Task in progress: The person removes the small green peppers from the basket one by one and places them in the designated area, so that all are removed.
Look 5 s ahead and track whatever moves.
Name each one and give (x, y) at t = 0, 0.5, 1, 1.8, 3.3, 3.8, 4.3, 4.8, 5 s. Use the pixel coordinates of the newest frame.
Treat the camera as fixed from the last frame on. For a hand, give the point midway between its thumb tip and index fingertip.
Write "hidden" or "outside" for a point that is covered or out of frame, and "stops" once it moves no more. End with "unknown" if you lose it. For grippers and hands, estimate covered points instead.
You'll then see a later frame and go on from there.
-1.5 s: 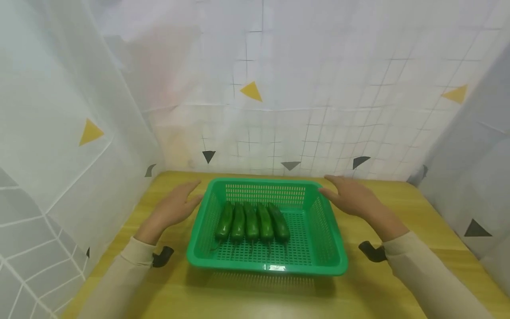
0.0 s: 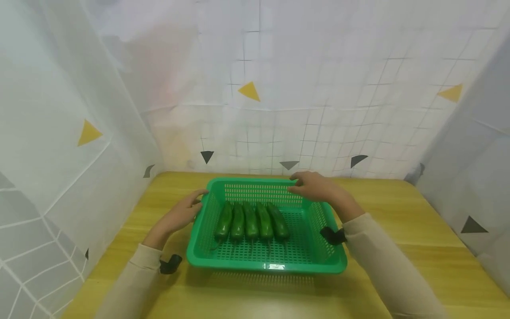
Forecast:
small green pepper: (278, 222) (278, 222) (278, 222) (278, 222) (279, 221) (281, 211) (287, 206) (295, 199) (299, 198)
right hand: (294, 185) (289, 189) (286, 195) (281, 204) (280, 207) (284, 199) (291, 193) (301, 186) (303, 186)

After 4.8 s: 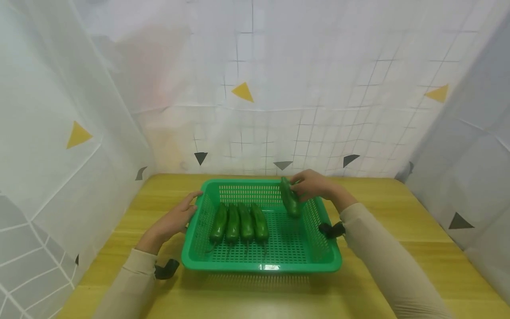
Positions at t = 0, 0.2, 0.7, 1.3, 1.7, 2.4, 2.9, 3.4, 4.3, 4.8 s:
small green pepper: (290, 199) (294, 198) (303, 198) (317, 201) (325, 202) (336, 208) (336, 216) (334, 224) (335, 232) (335, 232)
right hand: (295, 186) (298, 186) (307, 185) (320, 190) (326, 190) (338, 196) (339, 204) (335, 212) (336, 221) (333, 212)

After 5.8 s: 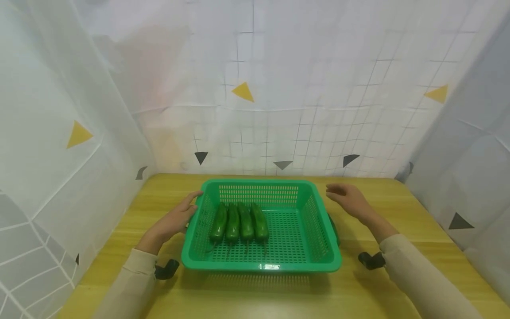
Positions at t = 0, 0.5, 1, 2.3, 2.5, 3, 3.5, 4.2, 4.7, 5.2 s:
right hand: (332, 190) (328, 181) (321, 176) (292, 173) (289, 174) (278, 185) (270, 195) (265, 204) (267, 211) (266, 212)

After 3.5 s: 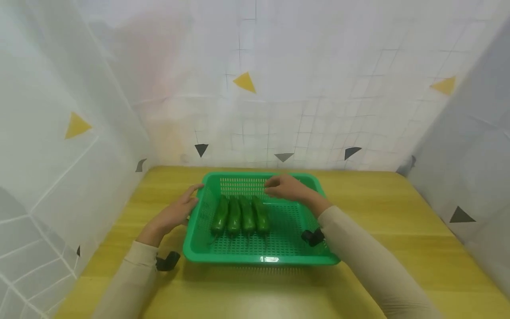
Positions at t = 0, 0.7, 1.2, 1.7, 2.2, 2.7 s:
small green pepper: (261, 216) (261, 216) (261, 216) (262, 217) (262, 212) (265, 206)
right hand: (271, 188) (266, 197) (267, 204) (267, 205) (267, 200) (269, 193)

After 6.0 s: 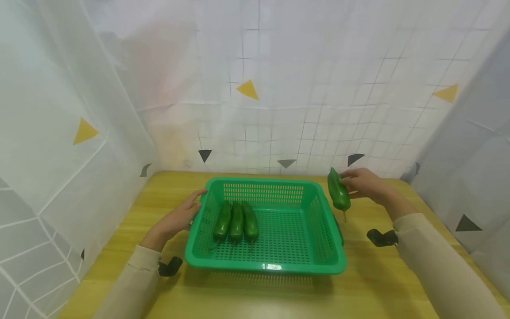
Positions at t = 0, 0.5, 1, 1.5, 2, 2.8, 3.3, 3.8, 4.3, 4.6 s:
small green pepper: (339, 191) (341, 202) (342, 210) (345, 217) (347, 223) stops
right hand: (343, 180) (345, 191) (346, 200) (350, 206) (352, 214) (351, 213) (350, 201) (346, 193) (338, 184) (335, 180)

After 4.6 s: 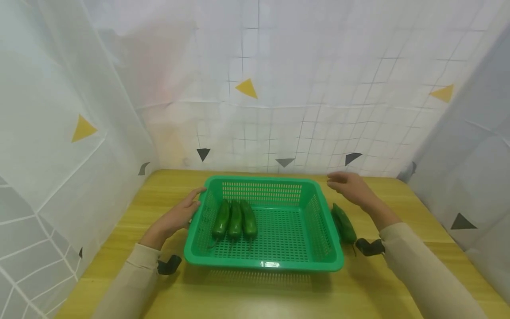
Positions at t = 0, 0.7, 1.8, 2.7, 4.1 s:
right hand: (333, 179) (320, 170) (292, 174) (274, 184) (256, 208)

